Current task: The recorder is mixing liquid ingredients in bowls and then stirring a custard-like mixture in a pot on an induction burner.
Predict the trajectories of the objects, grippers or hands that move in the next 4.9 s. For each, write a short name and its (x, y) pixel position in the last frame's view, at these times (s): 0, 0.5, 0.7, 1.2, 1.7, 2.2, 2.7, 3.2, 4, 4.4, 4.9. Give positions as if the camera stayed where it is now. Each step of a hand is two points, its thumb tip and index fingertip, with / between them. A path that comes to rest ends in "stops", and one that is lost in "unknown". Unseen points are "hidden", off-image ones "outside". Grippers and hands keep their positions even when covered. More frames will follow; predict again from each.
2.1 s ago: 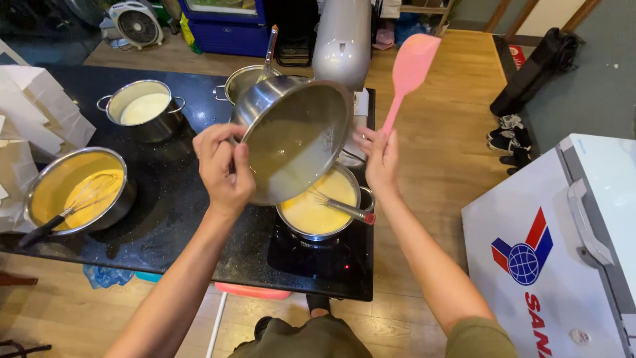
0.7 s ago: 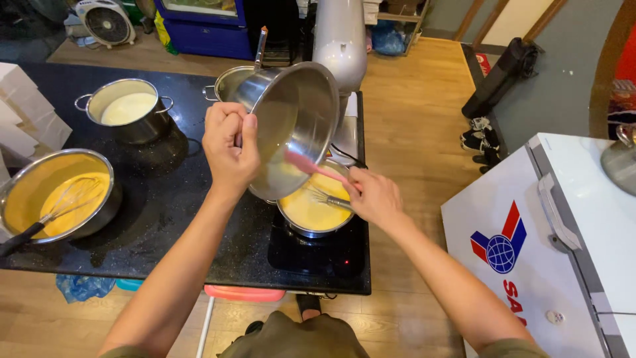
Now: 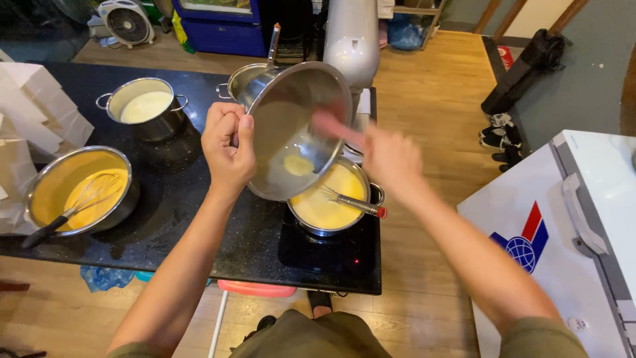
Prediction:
large empty steel mixing bowl: (297, 131) (282, 129) (292, 140) (297, 130) (290, 132) (291, 128) (297, 128) (302, 135) (299, 138) (293, 142) (287, 140)
pink silicone spatula: (340, 129) (277, 170) (288, 95) (295, 109) (299, 102) (296, 123) (293, 138) (286, 159) (270, 151) (307, 96) (307, 85)
left hand: (247, 116)/(241, 138) (223, 115)/(223, 136) (231, 121)/(227, 141) (227, 113)/(228, 133) (211, 111)/(214, 130) (217, 107)/(219, 123) (231, 107)/(230, 127) (244, 110)/(236, 133) (247, 113)/(237, 136) (257, 111)/(248, 132) (248, 108)/(234, 131)
right hand: (367, 143)/(369, 141) (305, 182)/(289, 168) (316, 96)/(335, 98) (341, 108)/(344, 107) (345, 109)/(345, 107) (337, 119)/(329, 115) (333, 144)/(324, 134) (293, 158)/(305, 157) (305, 156)/(304, 152) (321, 95)/(331, 97) (338, 99)/(339, 99)

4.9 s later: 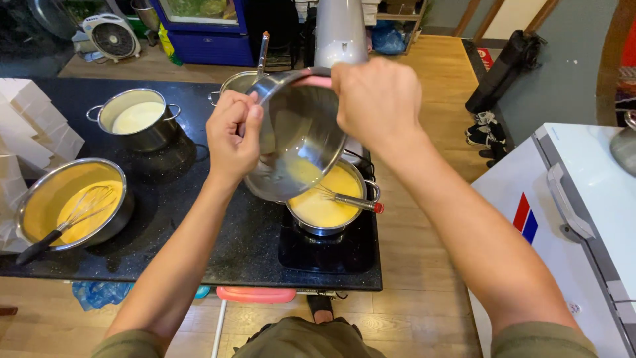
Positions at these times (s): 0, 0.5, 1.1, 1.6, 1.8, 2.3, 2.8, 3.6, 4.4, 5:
large empty steel mixing bowl: (295, 135) (294, 144) (294, 138) (303, 133) (301, 130) (304, 121) (303, 133) (307, 111) (319, 111) (328, 122)
pink silicone spatula: (314, 82) (298, 116) (325, 89) (298, 145) (322, 106) (318, 130) (304, 106) (316, 143) (348, 137) (341, 178)
left hand: (257, 105)/(244, 128) (249, 119)/(240, 141) (260, 113)/(248, 132) (265, 111)/(255, 130) (265, 101)/(251, 124) (257, 98)/(245, 122) (263, 90)/(250, 117) (272, 100)/(263, 120) (295, 130)/(278, 147) (302, 151)/(287, 165)
right hand: (344, 94)/(345, 95) (335, 118)/(333, 117) (349, 97)/(347, 97) (335, 146)/(333, 147) (358, 120)/(352, 120) (359, 133)/(355, 133) (340, 115)/(343, 119) (346, 160)/(347, 161) (366, 155)/(374, 160) (372, 178)/(374, 178)

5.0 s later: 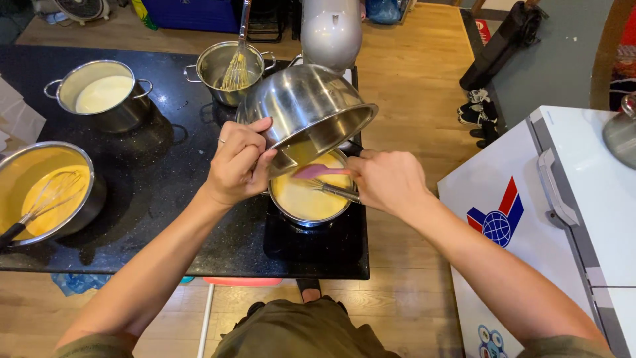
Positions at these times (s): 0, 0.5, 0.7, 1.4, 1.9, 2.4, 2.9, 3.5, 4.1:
large empty steel mixing bowl: (305, 111) (298, 102) (291, 105) (277, 99) (275, 105) (284, 111) (282, 114) (286, 110) (282, 118)
pink silicone spatula: (322, 171) (303, 151) (317, 169) (313, 165) (308, 161) (313, 167) (348, 164) (327, 188) (344, 163)
left hand: (275, 144)/(258, 160) (277, 145)/(261, 158) (272, 143)/(259, 153) (268, 138)/(256, 144) (266, 144)/(256, 149) (267, 147)/(255, 155) (254, 143)/(241, 158) (266, 138)/(257, 150) (237, 101)/(220, 129)
right hand: (356, 173)/(359, 172) (336, 163)/(331, 157) (354, 181)/(349, 174) (348, 179)/(343, 173) (342, 180)/(338, 172) (346, 176)/(352, 176) (374, 174)/(384, 174) (350, 195)/(362, 194) (372, 175)/(379, 175)

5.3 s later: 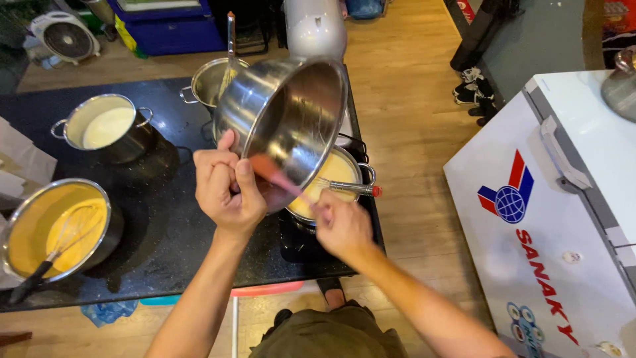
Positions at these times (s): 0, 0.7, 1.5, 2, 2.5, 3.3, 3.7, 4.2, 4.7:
large empty steel mixing bowl: (283, 124) (246, 121) (253, 108) (231, 112) (257, 103) (161, 176) (175, 176) (125, 148) (125, 148)
pink silicone spatula: (281, 180) (341, 202) (271, 195) (317, 194) (288, 194) (333, 194) (223, 180) (142, 177) (111, 166)
left hand: (246, 155)/(242, 181) (206, 144)/(211, 167) (215, 143)/(220, 165) (191, 126)/(199, 147) (231, 130)/(229, 157) (94, 208)/(113, 221) (126, 196)/(142, 207) (124, 182)/(156, 190) (120, 168)/(144, 172)
right hand: (315, 211)/(322, 213) (362, 222)/(372, 228) (298, 208)/(306, 209) (350, 207)/(361, 213) (314, 201)/(325, 204) (353, 217)/(362, 222) (244, 212)/(255, 204) (131, 199)/(153, 191) (232, 241)/(235, 240)

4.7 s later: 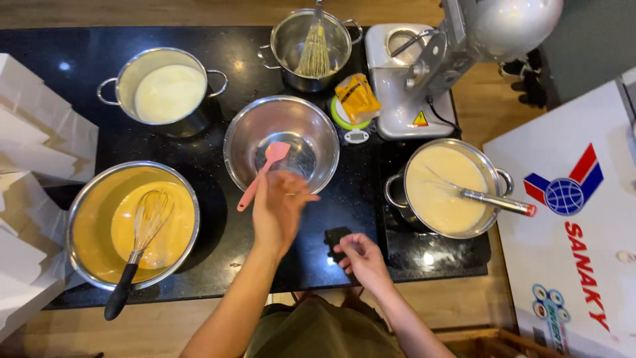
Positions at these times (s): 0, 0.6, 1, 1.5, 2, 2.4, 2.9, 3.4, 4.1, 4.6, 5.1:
dark gray cloth: hidden hidden hidden hidden hidden (318, 146) (333, 146) (324, 191) (333, 193) (343, 159) (361, 160)
green and white kitchen scale: (352, 120) (331, 113) (340, 118) (328, 126) (340, 122) (338, 105) (341, 113) stops
left hand: (260, 174)/(289, 180) (244, 184)/(274, 194) (299, 216)/(298, 201) (298, 214)/(289, 200) (331, 136)/(316, 123) (316, 167)/(312, 149) (330, 158)/(312, 135) (315, 200)/(310, 178) (331, 218)/(330, 193) (338, 167)/(332, 143) (360, 203)/(358, 201)
right hand: (344, 244)/(342, 242) (336, 122)/(340, 130) (334, 148)/(342, 142) (320, 145)/(341, 138) (341, 132)/(359, 132) (331, 119)/(349, 114) (331, 167)/(342, 164) (325, 201)/(334, 198) (342, 207)/(346, 197) (462, 272)/(479, 255) (455, 262)/(464, 236)

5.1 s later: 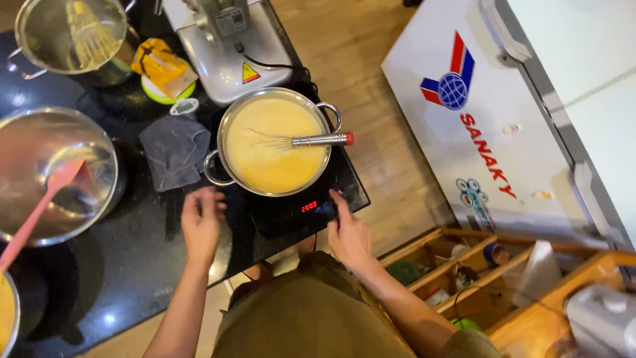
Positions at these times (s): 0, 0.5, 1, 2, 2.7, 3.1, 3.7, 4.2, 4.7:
steel whisk with red-tipped handle: (306, 141) (285, 125) (322, 113) (323, 117) (298, 131) (311, 109) (300, 123) (312, 110) (318, 113)
left hand: (213, 192)/(216, 190) (205, 173)/(218, 169) (254, 212)/(254, 210) (301, 229)/(299, 204) (198, 173)/(221, 173) (215, 152)/(226, 171) (215, 148)/(230, 169) (218, 151)/(231, 173) (221, 152)/(233, 173)
right hand: (334, 218)/(336, 187) (295, 92)/(298, 112) (318, 85)/(334, 113) (308, 85)/(329, 112) (303, 88)/(316, 113) (305, 82)/(325, 113) (312, 84)/(326, 117) (318, 75)/(336, 110) (312, 86)/(336, 113)

